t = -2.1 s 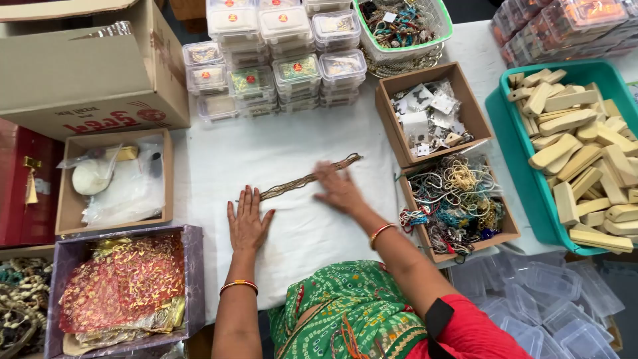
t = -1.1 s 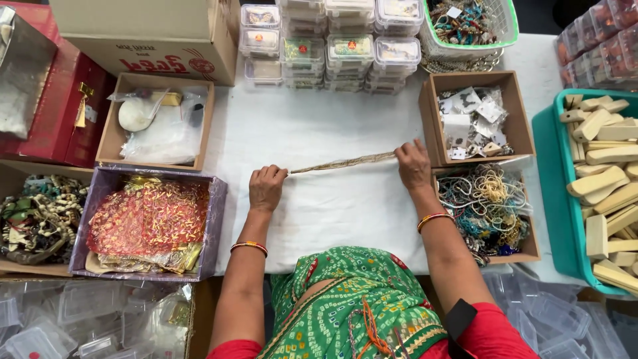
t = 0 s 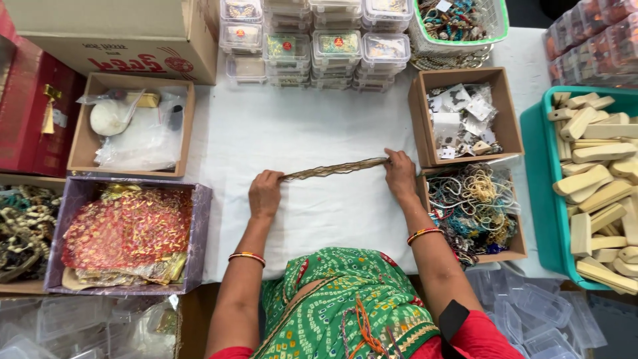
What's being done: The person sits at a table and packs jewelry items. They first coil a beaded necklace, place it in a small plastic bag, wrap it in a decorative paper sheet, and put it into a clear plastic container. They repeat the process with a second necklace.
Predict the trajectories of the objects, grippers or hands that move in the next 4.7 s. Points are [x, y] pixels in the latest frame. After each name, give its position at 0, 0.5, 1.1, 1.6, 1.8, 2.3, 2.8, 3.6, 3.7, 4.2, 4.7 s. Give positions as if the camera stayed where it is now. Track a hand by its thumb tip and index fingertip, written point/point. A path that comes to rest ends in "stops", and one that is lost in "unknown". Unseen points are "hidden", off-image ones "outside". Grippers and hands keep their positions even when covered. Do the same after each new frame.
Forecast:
brown multi-strand beaded necklace: [333, 170] [344, 165] [355, 158] [349, 163] [333, 167] [343, 178] [346, 179] [333, 152] [336, 145] [332, 140] [349, 150]
left hand: [280, 179]/[281, 174] [291, 185]/[290, 187] [314, 161]/[320, 166] [326, 141]/[327, 133] [324, 145]/[326, 137] [328, 176]/[327, 175] [341, 167]/[344, 178] [331, 130]/[344, 139] [327, 126]/[341, 133] [318, 119]/[334, 120] [343, 163]/[344, 146]
right hand: [385, 164]/[384, 152] [400, 144]/[398, 142] [318, 162]/[314, 158] [330, 165]/[324, 159] [330, 164]/[324, 160] [344, 182]/[346, 172] [343, 164]/[333, 157] [331, 159]/[330, 150] [329, 161]/[336, 149] [340, 161]/[343, 146] [362, 145]/[357, 140]

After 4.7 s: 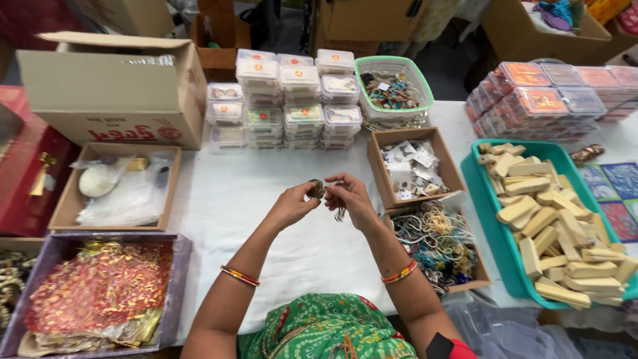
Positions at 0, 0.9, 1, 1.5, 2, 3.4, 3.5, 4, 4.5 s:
brown multi-strand beaded necklace: [321, 191] [315, 195] [315, 193] [313, 196] [315, 201] [301, 208] [302, 211] [308, 203] [311, 203]
left hand: [316, 202]/[316, 189] [313, 202]/[315, 199] [312, 200]/[314, 198] [308, 196]/[312, 197] [309, 198]/[310, 201] [301, 194]/[301, 199] [304, 197]/[304, 198] [302, 196]/[313, 202] [301, 191]/[316, 211]
right hand: [331, 186]/[327, 183] [318, 205]/[313, 187] [315, 202]/[312, 185] [312, 200]/[313, 191] [312, 205]/[312, 200] [303, 226]/[305, 221] [301, 230]/[301, 223] [307, 228]/[302, 216] [311, 198]/[311, 193]

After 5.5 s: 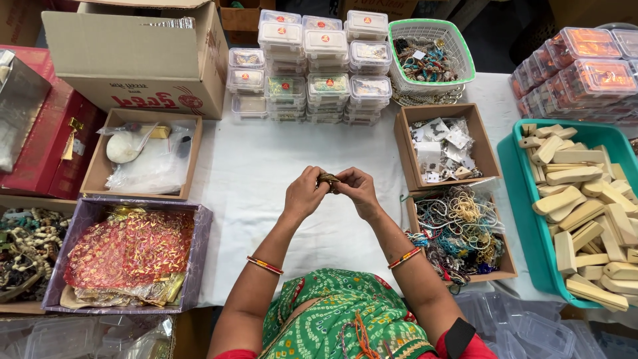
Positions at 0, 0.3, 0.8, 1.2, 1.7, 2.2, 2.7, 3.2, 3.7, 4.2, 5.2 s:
brown multi-strand beaded necklace: [328, 182] [329, 191] [326, 186] [324, 184] [325, 189] [324, 196] [328, 198] [341, 192] [328, 202] [288, 207] [259, 186]
left hand: [325, 183]/[321, 183] [328, 192]/[323, 195] [328, 183]/[318, 182] [322, 179]/[321, 184] [324, 184]/[325, 189] [321, 188]/[326, 197] [326, 188]/[331, 200] [336, 187]/[331, 203] [325, 190]/[327, 203] [293, 200]/[286, 213] [253, 175]/[245, 163]
right hand: [337, 182]/[336, 178] [343, 183]/[341, 181] [334, 187]/[328, 188] [330, 189]/[328, 191] [332, 193]/[332, 187] [328, 197]/[329, 191] [337, 200]/[331, 198] [346, 183]/[344, 183] [333, 193]/[327, 190] [298, 202]/[292, 198] [268, 184]/[259, 180]

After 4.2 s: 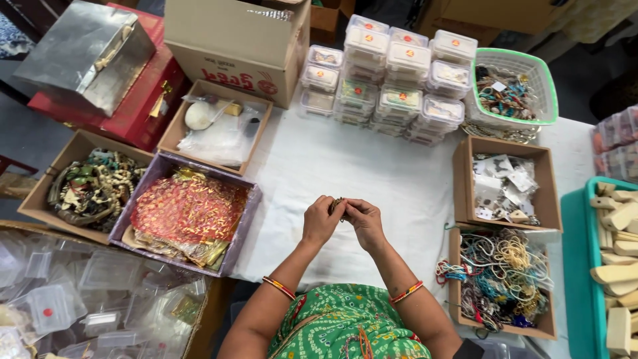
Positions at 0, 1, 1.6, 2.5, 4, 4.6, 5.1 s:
brown multi-strand beaded necklace: [338, 207] [316, 180] [345, 199] [367, 236] hidden [364, 197] [364, 196]
left hand: [345, 202]/[335, 213] [315, 168]/[310, 155] [230, 118]/[229, 116] [350, 204]/[348, 202] [366, 216]/[375, 207] stops
right hand: [348, 205]/[343, 200] [323, 181]/[315, 175] [352, 198]/[349, 194] [376, 235]/[372, 226] [375, 212]/[385, 210] [368, 224]/[369, 213] [366, 223]/[367, 208]

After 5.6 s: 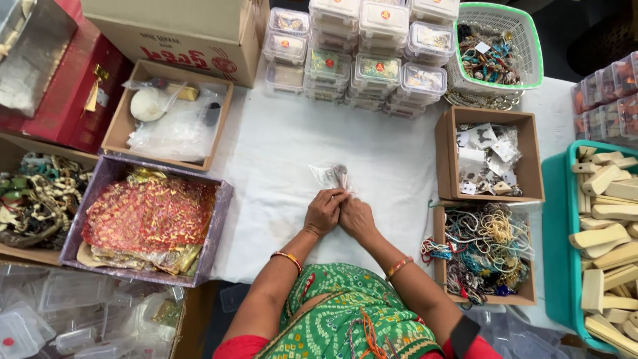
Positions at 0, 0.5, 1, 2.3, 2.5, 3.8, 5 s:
brown multi-strand beaded necklace: [339, 174] [333, 182] [337, 203] [350, 210] [350, 212] stops
small clear plastic bag: [332, 177] [330, 184] [339, 198] [347, 201] [348, 207] stops
left hand: [337, 203]/[346, 192] [338, 204]/[329, 182] [323, 194]/[306, 175] [330, 190]/[330, 186] [327, 199]/[331, 199] [345, 216]/[337, 194] [252, 208]/[258, 203]
right hand: [340, 207]/[341, 198] [341, 201]/[341, 191] [359, 185]/[362, 182] [358, 196]/[361, 185] [364, 210]/[360, 207] [356, 211]/[364, 201] [359, 220]/[363, 208]

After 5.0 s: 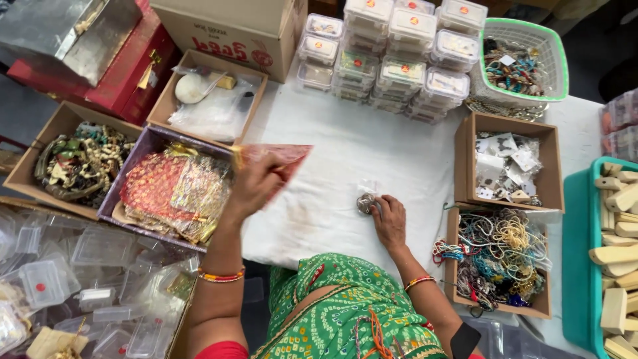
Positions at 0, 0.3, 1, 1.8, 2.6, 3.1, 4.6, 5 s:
brown multi-strand beaded necklace: [367, 203] [368, 204] [366, 205] [358, 193] hidden hidden hidden hidden
red and gold decorative pouch: [277, 165] [326, 160] [289, 150] [346, 154] [345, 157] [348, 158] stops
left hand: [276, 174]/[281, 171] [322, 145]/[326, 142] [312, 175]/[312, 170] [347, 192]/[350, 170] [352, 198]/[362, 183] [349, 197]/[360, 180] [341, 197]/[348, 188] [343, 197]/[350, 189]
right hand: [373, 208]/[377, 198] [376, 209]/[380, 198] [366, 195]/[378, 194] [370, 190]/[375, 192] [365, 191]/[374, 183] [359, 203]/[359, 192] [339, 184]/[339, 168] [339, 180]/[341, 166]

